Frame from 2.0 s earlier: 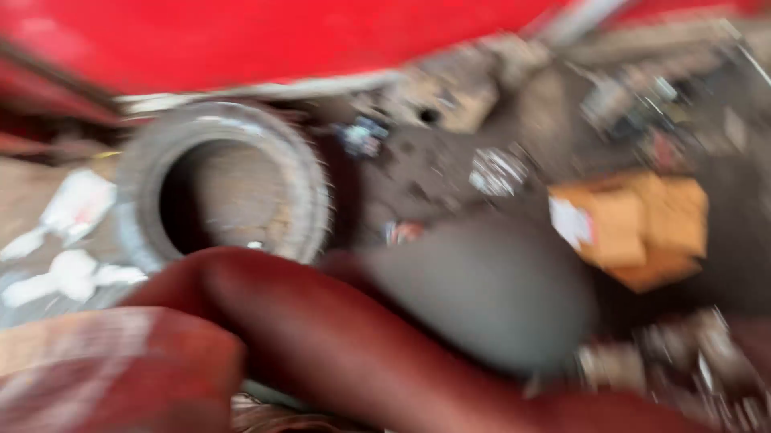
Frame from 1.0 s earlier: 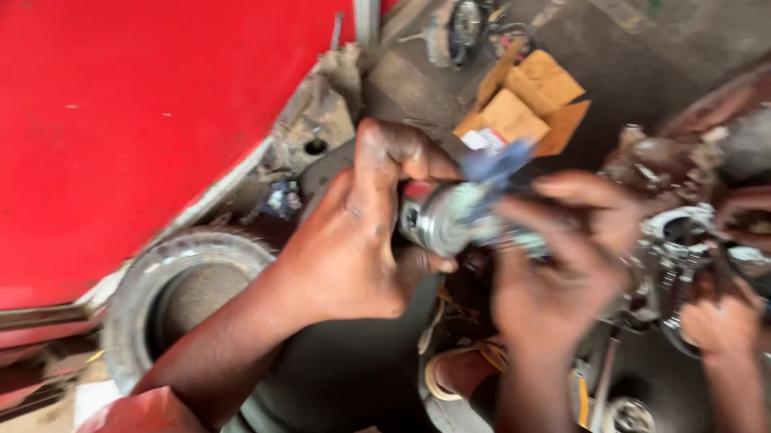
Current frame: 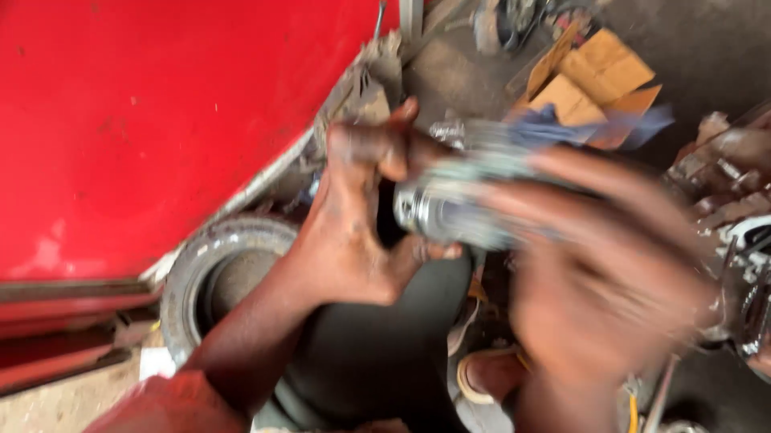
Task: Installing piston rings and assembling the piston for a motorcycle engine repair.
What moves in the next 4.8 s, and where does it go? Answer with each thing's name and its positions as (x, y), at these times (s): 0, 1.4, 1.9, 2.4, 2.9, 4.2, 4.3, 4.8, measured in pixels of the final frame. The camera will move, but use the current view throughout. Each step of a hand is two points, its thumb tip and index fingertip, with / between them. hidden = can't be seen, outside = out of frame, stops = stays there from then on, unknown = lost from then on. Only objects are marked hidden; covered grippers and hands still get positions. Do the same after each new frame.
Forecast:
silver piston: (424, 209) (442, 197) (463, 170) (480, 173) (479, 180) (643, 367) (662, 383) (616, 356)
dark blue rag: (512, 174) (665, 337) (496, 201) (503, 210) outside (666, 416) outside outside
left hand: (460, 236)/(398, 167) (487, 262)/(466, 164) (446, 129)/(479, 160) (451, 117)/(509, 162) (476, 111)/(522, 153) (625, 283)/(717, 371) (638, 298)/(694, 359) (614, 276)/(653, 352)
right hand: (498, 208)/(482, 198) (575, 272)/(591, 244) (477, 226)/(482, 203) (471, 246)/(473, 204) (547, 356)/(550, 320) (616, 393)/(688, 404) (629, 401)/(698, 423) outside

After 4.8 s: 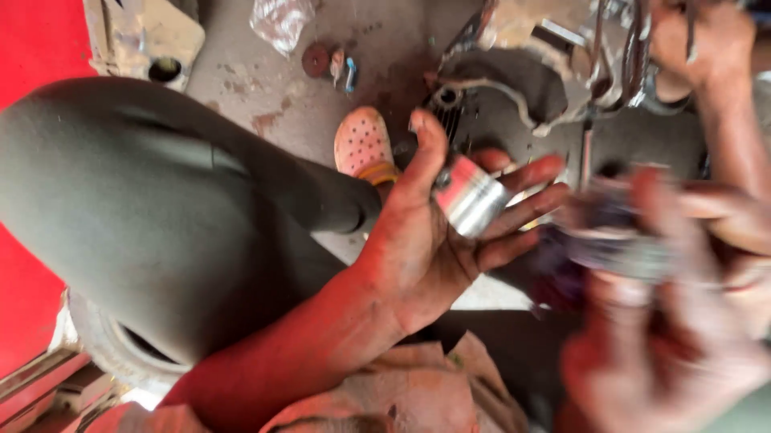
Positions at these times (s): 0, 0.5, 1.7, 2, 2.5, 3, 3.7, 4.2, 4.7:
silver piston: (470, 196) (471, 179) (335, 93) (352, 97) (395, 130) (423, 128) (427, 141) (434, 144) (449, 155)
dark blue rag: (596, 247) (509, 213) hidden hidden hidden hidden hidden hidden hidden
left hand: (418, 107)/(503, 165) (422, 112)/(489, 158) (271, 63)/(321, 39) (307, 37)/(334, 46) (345, 97)/(392, 66) (386, 102)/(432, 89) (406, 117)/(438, 95) (416, 122)/(444, 103) (443, 146)/(451, 139)
right hand: (613, 215)/(646, 174) (520, 223)/(494, 200) (451, 169)/(448, 166) (450, 147)/(446, 145) (462, 134)/(467, 121) (445, 86)/(434, 111) (450, 98)/(440, 117) (440, 106)/(421, 131) (477, 170)/(479, 162)

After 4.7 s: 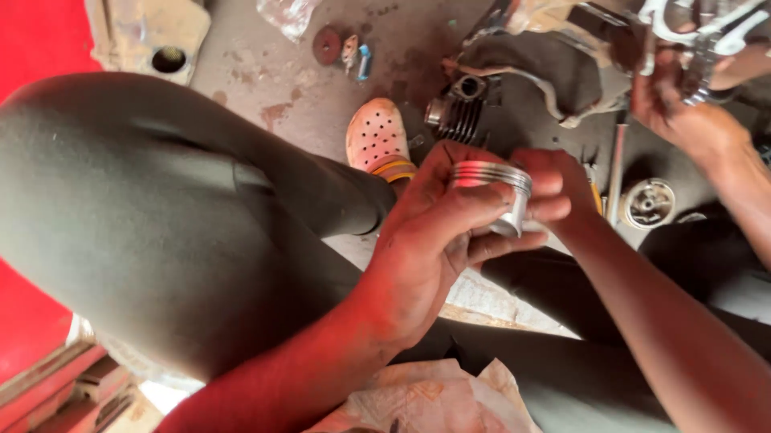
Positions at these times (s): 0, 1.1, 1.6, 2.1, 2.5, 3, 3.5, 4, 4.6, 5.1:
silver piston: (493, 196) (529, 241) (541, 246) (551, 254) (550, 243) (554, 247) (548, 245) stops
small wire circlip: hidden (556, 271) (567, 290) (577, 300) (562, 293) (565, 293) (570, 285) (561, 286) stops
left hand: (487, 189)/(495, 175) (543, 290)/(538, 226) (543, 300)/(542, 230) (552, 317)/(547, 250) (552, 305)/(546, 235) (548, 301)/(545, 232) (543, 303)/(541, 235) (539, 297)/(538, 231) (542, 302)/(540, 237) (541, 297)/(536, 229)
right hand: (509, 179)/(511, 171) (559, 298)/(592, 277) (572, 306)/(615, 291) (572, 315)/(599, 300) (573, 318)/(585, 298) (589, 310)/(586, 291) (576, 294)/(611, 276) (577, 296)/(596, 275) (577, 298)/(599, 289) (577, 300)/(596, 275)

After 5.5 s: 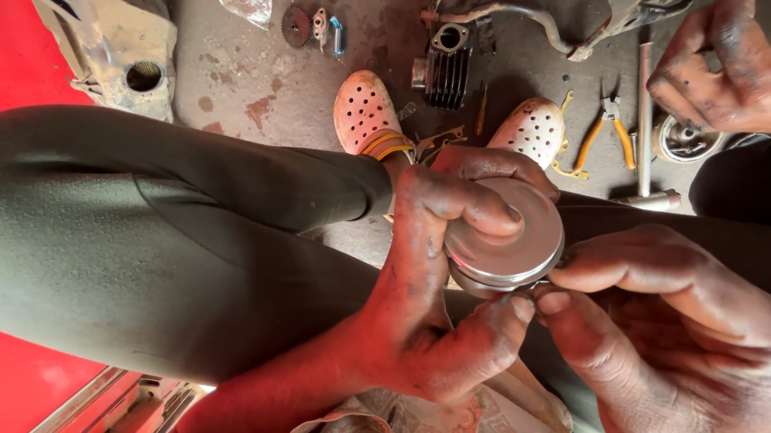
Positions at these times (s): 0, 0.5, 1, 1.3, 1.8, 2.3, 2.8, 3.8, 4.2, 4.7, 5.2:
silver piston: (504, 237) (482, 236) (490, 258) (503, 262) (504, 262) (464, 223) (420, 205) (491, 288) (491, 296) (493, 320) (496, 310)
small yellow-handled screwdriver: (482, 112) (482, 112) (482, 112) (482, 112) (482, 112) (482, 112) (503, 188) (545, 337) (538, 351) (575, 321) (535, 362)
small wire circlip: (541, 284) (521, 276) (517, 292) hidden hidden hidden hidden hidden hidden hidden hidden
left hand: (508, 298)/(482, 238) (504, 296)/(479, 217) (484, 296)/(491, 229) (493, 302)/(498, 240) (502, 308)/(502, 261) (468, 238)/(471, 199) (405, 208)/(412, 169) (496, 289)/(505, 283) (503, 305)/(502, 298) (504, 333)/(504, 322) (506, 306)/(499, 307)
right hand: (562, 301)/(573, 271) (530, 300)/(549, 267) (529, 314)/(544, 290) (530, 308)/(580, 271) (539, 316)/(599, 323) (546, 210)/(553, 214) (458, 97)/(461, 90) (550, 343)/(558, 323) (536, 354)/(540, 313) (564, 344)/(550, 325) (529, 366)/(549, 349)

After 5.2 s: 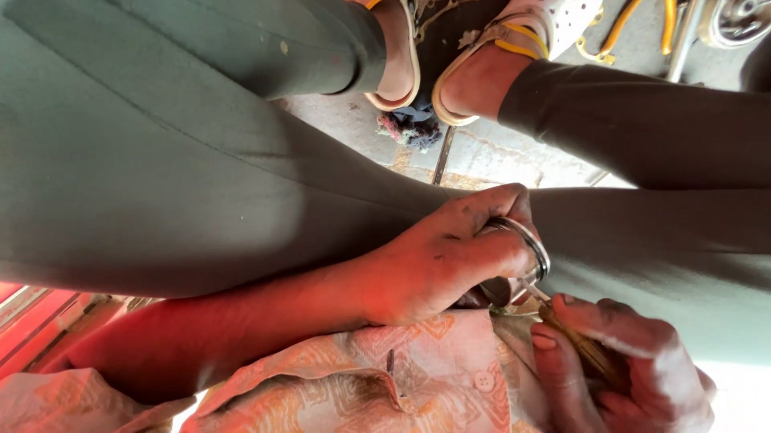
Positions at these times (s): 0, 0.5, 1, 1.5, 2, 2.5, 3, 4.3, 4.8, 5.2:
silver piston: (513, 260) (510, 259) (507, 255) (505, 253) (499, 235) (507, 240) (506, 248) stops
small yellow-handled screwdriver: (578, 339) (537, 315) (540, 303) (540, 308) (543, 303) (598, 316) (587, 309) (578, 317) (561, 321) (543, 307)
left hand: (528, 255)/(516, 256) (528, 263)/(519, 259) (530, 257)/(512, 257) (528, 257)/(509, 253) (527, 251)/(498, 241) (510, 229)/(511, 231) (509, 236)/(514, 241) (513, 243)/(508, 249) stops
right hand: (546, 323)/(575, 305) (530, 311)/(557, 308) (530, 315)/(560, 312) (521, 313)/(549, 309) (519, 288)/(543, 300) (558, 317)/(605, 292) (535, 306)/(571, 295) (540, 317)/(577, 304) (538, 316)/(575, 310) (530, 328)/(560, 320)

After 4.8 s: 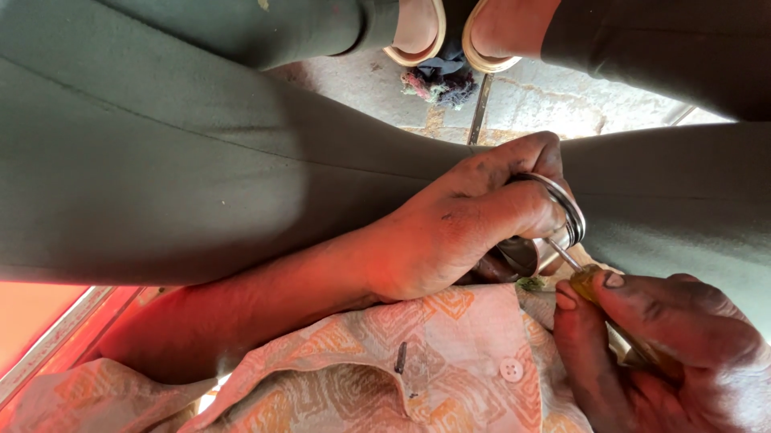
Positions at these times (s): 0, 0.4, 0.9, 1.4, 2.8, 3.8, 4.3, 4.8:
silver piston: (542, 224) (540, 220) (539, 206) (531, 220) (512, 207) (538, 218) (535, 216) (527, 212)
small yellow-handled screwdriver: (608, 310) (589, 292) (578, 274) (607, 284) (675, 257) (661, 219) stops
left hand: (551, 208)/(536, 215) (549, 206)/(542, 213) (556, 198)/(526, 207) (547, 182)/(531, 199) (523, 188)/(526, 194) (520, 240)/(552, 203) (535, 268)/(551, 210) (538, 236)/(541, 204)
right hand: (589, 293)/(637, 285) (580, 306)/(617, 296) (557, 270)/(585, 287) (594, 291)/(640, 274) (690, 288)/(709, 266) (574, 248)/(584, 210) (584, 245)/(591, 210) (567, 255)/(578, 217)

